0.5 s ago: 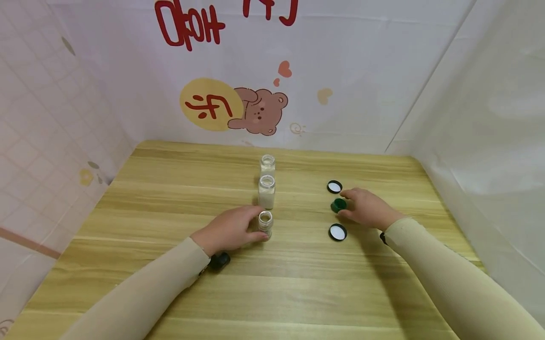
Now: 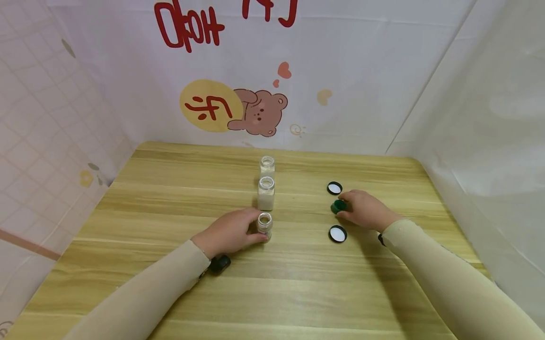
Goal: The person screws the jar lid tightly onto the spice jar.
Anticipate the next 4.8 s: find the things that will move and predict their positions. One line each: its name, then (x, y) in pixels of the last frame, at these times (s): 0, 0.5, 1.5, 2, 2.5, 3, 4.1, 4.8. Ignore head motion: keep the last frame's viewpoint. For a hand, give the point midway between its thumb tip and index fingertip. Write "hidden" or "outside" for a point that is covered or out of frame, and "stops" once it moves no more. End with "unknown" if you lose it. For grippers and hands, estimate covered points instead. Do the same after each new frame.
green jar lid: (339, 207) (339, 206) (337, 204) (330, 203) (317, 207) (305, 211) (282, 218) (279, 217)
right hand: (340, 208) (339, 210) (338, 209) (330, 210) (317, 212) (303, 216) (281, 222) (278, 222)

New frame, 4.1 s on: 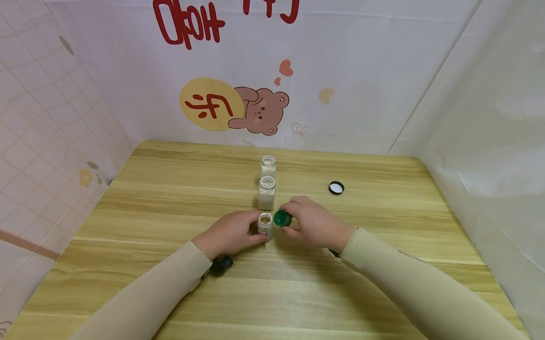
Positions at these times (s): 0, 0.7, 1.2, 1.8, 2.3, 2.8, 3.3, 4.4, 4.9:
green jar lid: (283, 218) (280, 217) (278, 216) (275, 217) (272, 219) (270, 220) (268, 219) stops
right hand: (282, 223) (279, 222) (276, 222) (272, 222) (268, 224) (266, 224) stops

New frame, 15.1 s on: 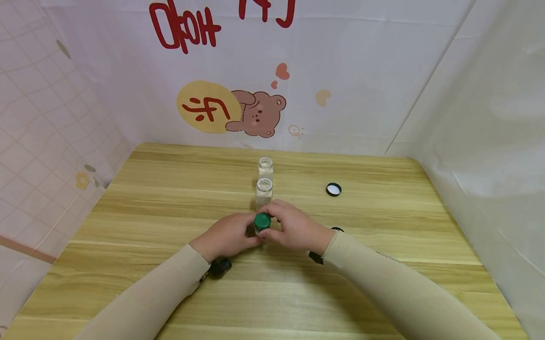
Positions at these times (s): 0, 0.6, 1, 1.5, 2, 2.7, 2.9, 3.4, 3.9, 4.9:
left hand: (265, 237) (266, 239) (266, 240) (266, 240) (256, 233) (253, 208) (254, 204) (257, 201) (262, 201) (267, 198)
right hand: (258, 228) (259, 229) (260, 230) (264, 231) (287, 228) (318, 228) (325, 230) (335, 235) stops

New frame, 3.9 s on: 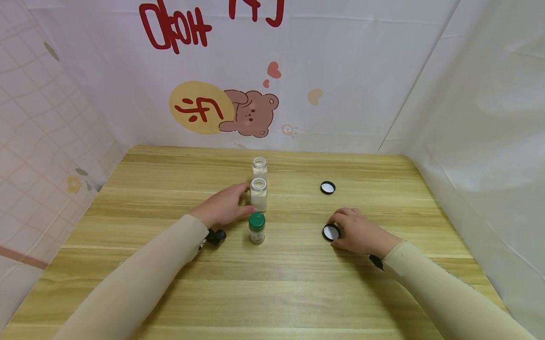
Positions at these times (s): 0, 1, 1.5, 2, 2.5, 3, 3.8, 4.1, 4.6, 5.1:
black lid with white liner: (331, 232) (331, 233) (330, 233) (329, 232) (325, 223) (316, 218) (302, 206) (294, 201) (285, 194) (277, 189)
right hand: (332, 236) (331, 236) (331, 236) (331, 235) (326, 228) (319, 222) (304, 212) (295, 207) (285, 199) (277, 194)

